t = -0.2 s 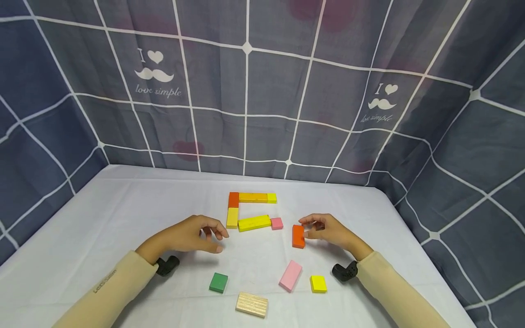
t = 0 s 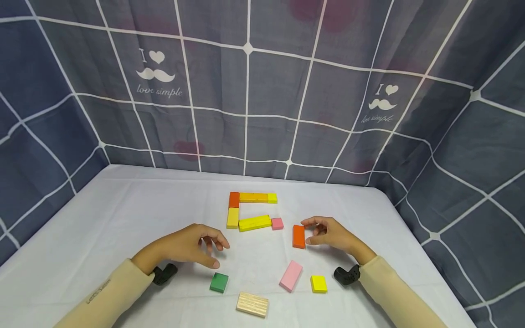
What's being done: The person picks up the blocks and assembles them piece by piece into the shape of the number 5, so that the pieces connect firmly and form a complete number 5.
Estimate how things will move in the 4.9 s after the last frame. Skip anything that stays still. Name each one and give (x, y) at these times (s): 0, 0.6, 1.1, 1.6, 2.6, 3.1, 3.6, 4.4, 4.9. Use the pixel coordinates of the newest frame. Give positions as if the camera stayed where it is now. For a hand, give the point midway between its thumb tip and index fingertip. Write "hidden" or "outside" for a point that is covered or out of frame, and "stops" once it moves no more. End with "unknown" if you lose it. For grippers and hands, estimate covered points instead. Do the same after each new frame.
red-orange rectangular block: (299, 236) (299, 236) (299, 237) (294, 240) (283, 241) (281, 241) (281, 240) stops
left hand: (220, 262) (215, 286) stops
right hand: (303, 235) (302, 240) (301, 241) (296, 243) (285, 245) stops

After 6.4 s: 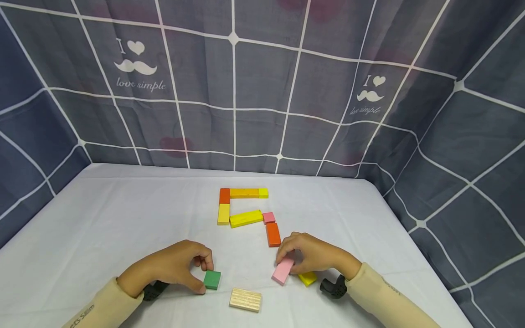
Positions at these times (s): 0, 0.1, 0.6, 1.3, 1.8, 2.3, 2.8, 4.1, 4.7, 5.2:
pink rectangular block: (283, 270) (283, 270) (277, 269) (271, 264) (269, 262) (268, 260) (267, 258) (266, 256) (261, 256) (261, 256)
right hand: (283, 271) (283, 271) (276, 272) (270, 267) (269, 265) (268, 263) (266, 262) (265, 261) (263, 258) (262, 267)

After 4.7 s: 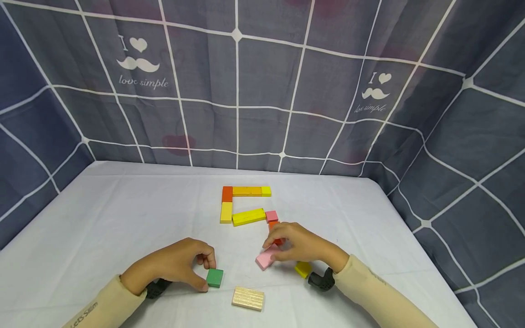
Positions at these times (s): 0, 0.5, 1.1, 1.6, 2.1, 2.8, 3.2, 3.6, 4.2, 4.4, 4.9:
natural wood block: (248, 299) (248, 299) (248, 299) (248, 297) (249, 296) (243, 282) (243, 275) (244, 272) stops
right hand: (266, 257) (265, 266) (256, 293) (251, 305) (251, 303) (246, 288) (245, 282) (247, 276) stops

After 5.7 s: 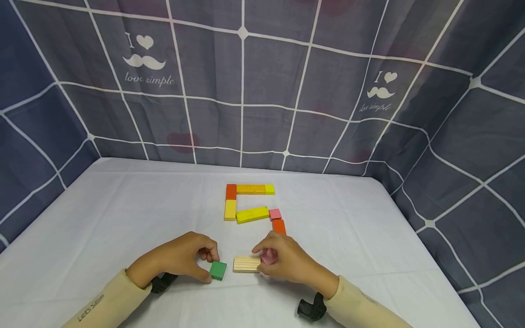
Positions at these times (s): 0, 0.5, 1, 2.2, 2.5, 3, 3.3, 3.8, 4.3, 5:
yellow square block: (309, 265) (309, 265) (309, 265) (309, 265) (307, 267) (306, 267) (303, 265) (297, 259) (282, 244) (261, 237)
left hand: (211, 278) (214, 274) (216, 272) (219, 272) unknown
right hand: (254, 264) (286, 255) (306, 259) (307, 269) (306, 269) (306, 269) (305, 267) (297, 261) (282, 247) (262, 238)

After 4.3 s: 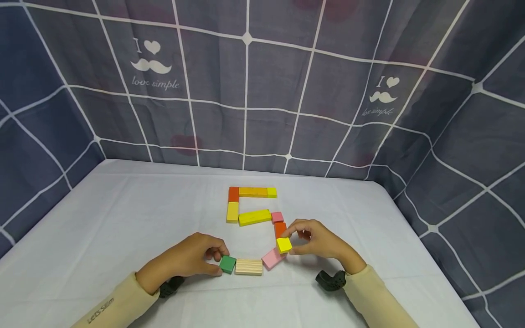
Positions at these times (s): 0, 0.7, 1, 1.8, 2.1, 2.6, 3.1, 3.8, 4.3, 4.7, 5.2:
yellow square block: (284, 245) (264, 238) (254, 237) (242, 240) stops
right hand: (283, 249) (264, 240) (255, 241) (242, 244) (242, 245) (248, 235) (269, 239) (280, 254) stops

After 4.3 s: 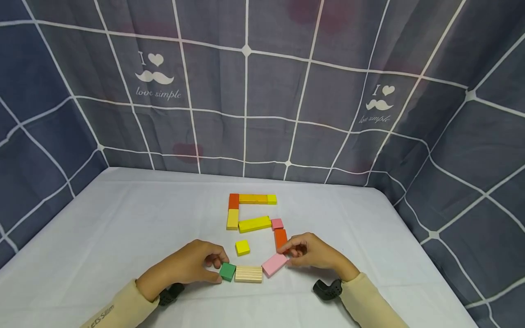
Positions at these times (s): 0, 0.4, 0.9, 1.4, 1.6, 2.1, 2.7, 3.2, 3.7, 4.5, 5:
yellow square block: (243, 248) (243, 248) (243, 248) (243, 248) (243, 248) (243, 248) (241, 247) (225, 248) (216, 255) (217, 259) (218, 260)
left hand: (221, 280) (221, 280) (221, 280) (222, 273) (224, 261) (238, 250) (236, 253) (221, 255) (212, 262) (213, 267) (214, 267)

